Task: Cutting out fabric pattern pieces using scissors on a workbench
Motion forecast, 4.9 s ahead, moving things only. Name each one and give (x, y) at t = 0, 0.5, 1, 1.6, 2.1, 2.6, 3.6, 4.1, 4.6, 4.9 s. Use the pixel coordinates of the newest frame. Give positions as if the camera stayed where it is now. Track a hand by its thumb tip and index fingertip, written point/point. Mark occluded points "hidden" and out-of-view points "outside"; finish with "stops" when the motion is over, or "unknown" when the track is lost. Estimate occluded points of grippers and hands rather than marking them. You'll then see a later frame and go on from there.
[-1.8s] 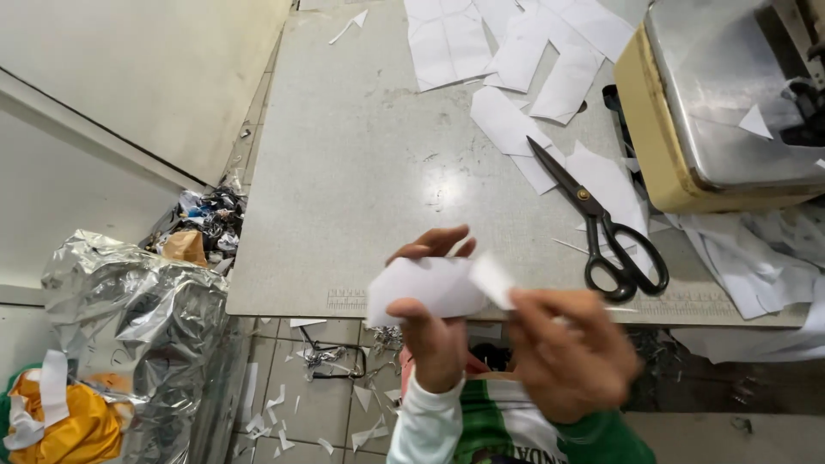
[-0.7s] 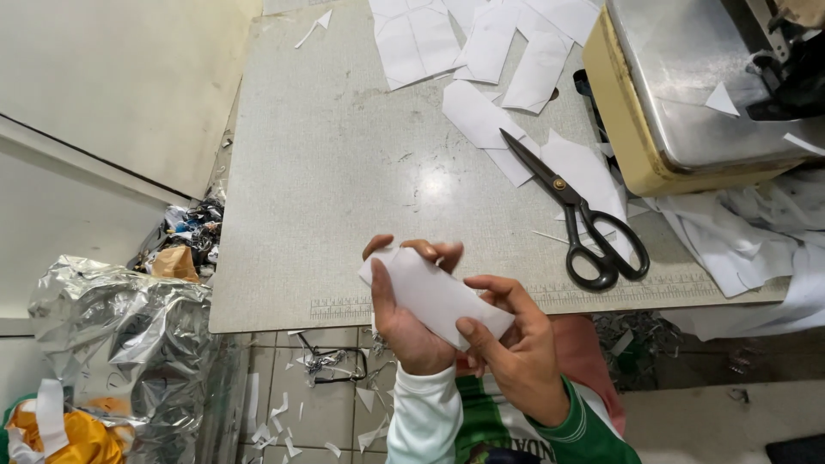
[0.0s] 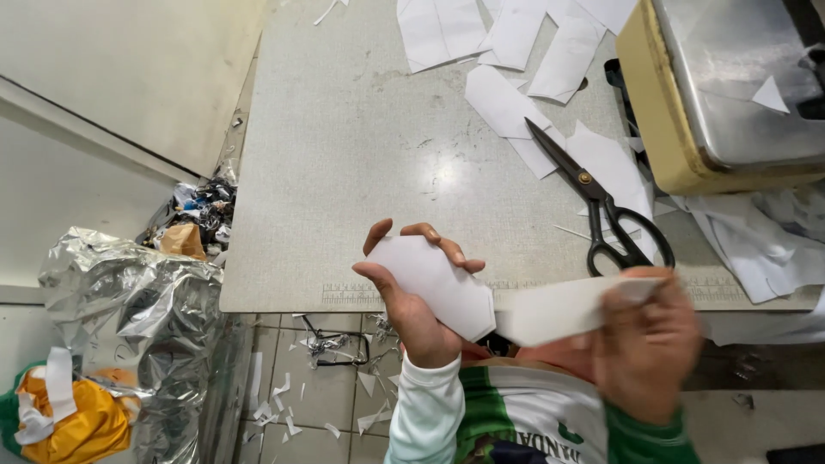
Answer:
black tailor's scissors: (594, 192) (594, 192) (594, 192) (594, 192) (594, 192) (588, 197) (478, 217) (473, 216) (448, 224) (434, 199)
stack of white fabric pieces: (432, 284) (435, 277) (414, 268) (439, 279) (461, 284) (371, 271) (379, 266) (517, 314) (428, 319) (432, 277)
white cut fabric piece: (574, 309) (478, 291) (513, 303) (441, 280) hidden hidden hidden hidden hidden hidden
white cut fabric piece: (611, 175) (611, 175) (611, 175) (611, 175) (611, 175) (611, 175) (625, 247) (591, 279) (507, 237) (538, 340)
left hand: (358, 268)/(388, 224) (362, 301)/(412, 248) (352, 280)/(397, 237) (403, 244)/(404, 213) (446, 262)/(419, 235) (339, 239)/(321, 221) (352, 229)/(341, 199) (503, 302)/(524, 255) (474, 337)/(445, 287) (447, 290)/(434, 258)
right hand: (600, 292)/(615, 286) (489, 293)/(521, 288) (528, 327)/(545, 283) (479, 286)/(508, 232) (481, 289)/(502, 264) (571, 268)/(606, 230) (609, 341)/(620, 273) (599, 315)/(606, 311) (539, 281)/(515, 261) (591, 362)/(568, 347)

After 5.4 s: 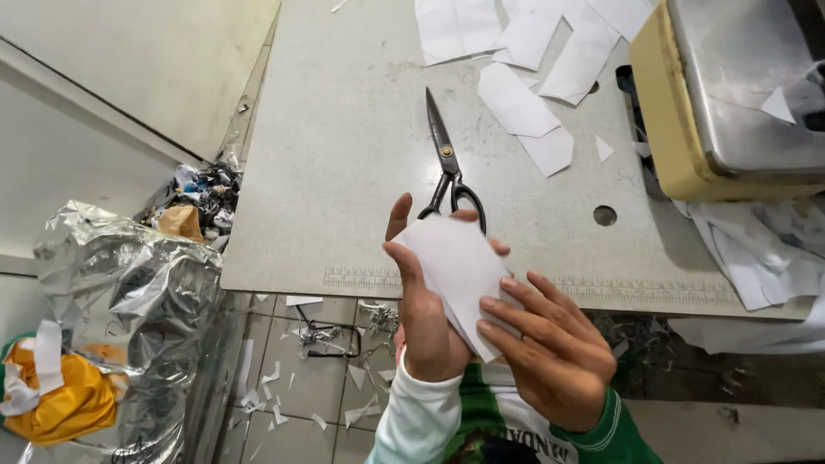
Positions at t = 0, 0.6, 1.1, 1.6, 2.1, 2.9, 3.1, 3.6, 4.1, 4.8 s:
stack of white fabric pieces: (445, 284) (482, 290) (477, 299) (428, 298) (449, 287) (473, 291) (473, 295) (482, 302) (475, 301) (442, 294)
white cut fabric piece: (462, 277) (486, 289) hidden hidden hidden hidden hidden hidden hidden hidden
white cut fabric piece: (547, 148) (547, 148) (547, 148) (549, 148) (588, 294) (484, 294) (482, 298) hidden hidden hidden
left hand: (383, 247)/(409, 197) (424, 255)/(449, 242) (489, 278)/(457, 247) (414, 259)/(402, 242) (406, 250)/(424, 233) (447, 262)/(455, 227) (465, 261)/(447, 235) (486, 296)/(458, 263) (464, 280)/(450, 272) (429, 256)/(421, 234)
right hand: (498, 337)/(483, 326) (510, 313)/(510, 298) (496, 318)/(503, 279) (510, 223)/(541, 169) (642, 337)/(620, 310) (501, 352)/(512, 316) (511, 335)/(515, 312) (541, 312)/(511, 295) (506, 316)/(494, 297) (496, 227)/(526, 156)

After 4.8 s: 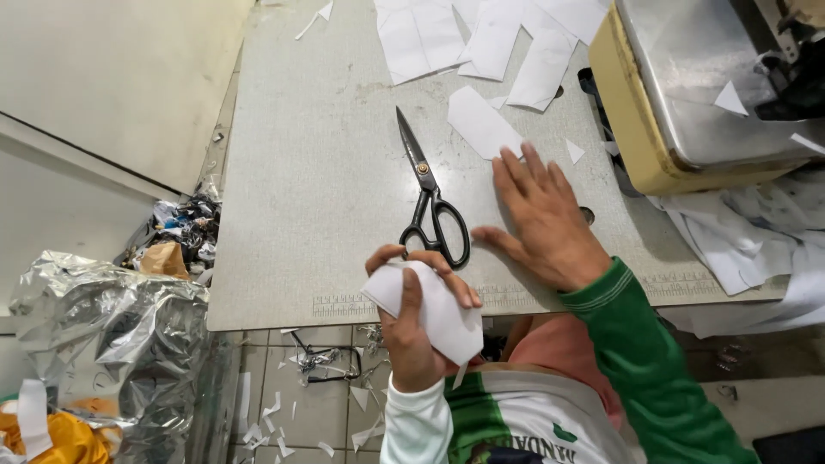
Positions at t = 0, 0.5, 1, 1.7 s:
stack of white fabric pieces: (427, 308) (406, 301) (486, 318) (443, 298)
white cut fabric piece: (486, 125) (530, 227) (517, 333) (448, 304)
left hand: (409, 271)/(400, 251) (379, 273)/(374, 253) (463, 355)/(472, 301) (402, 278)/(415, 249)
right hand: (475, 234)/(496, 161) (537, 313)/(537, 271) (502, 327)/(506, 330) (522, 305)/(523, 267)

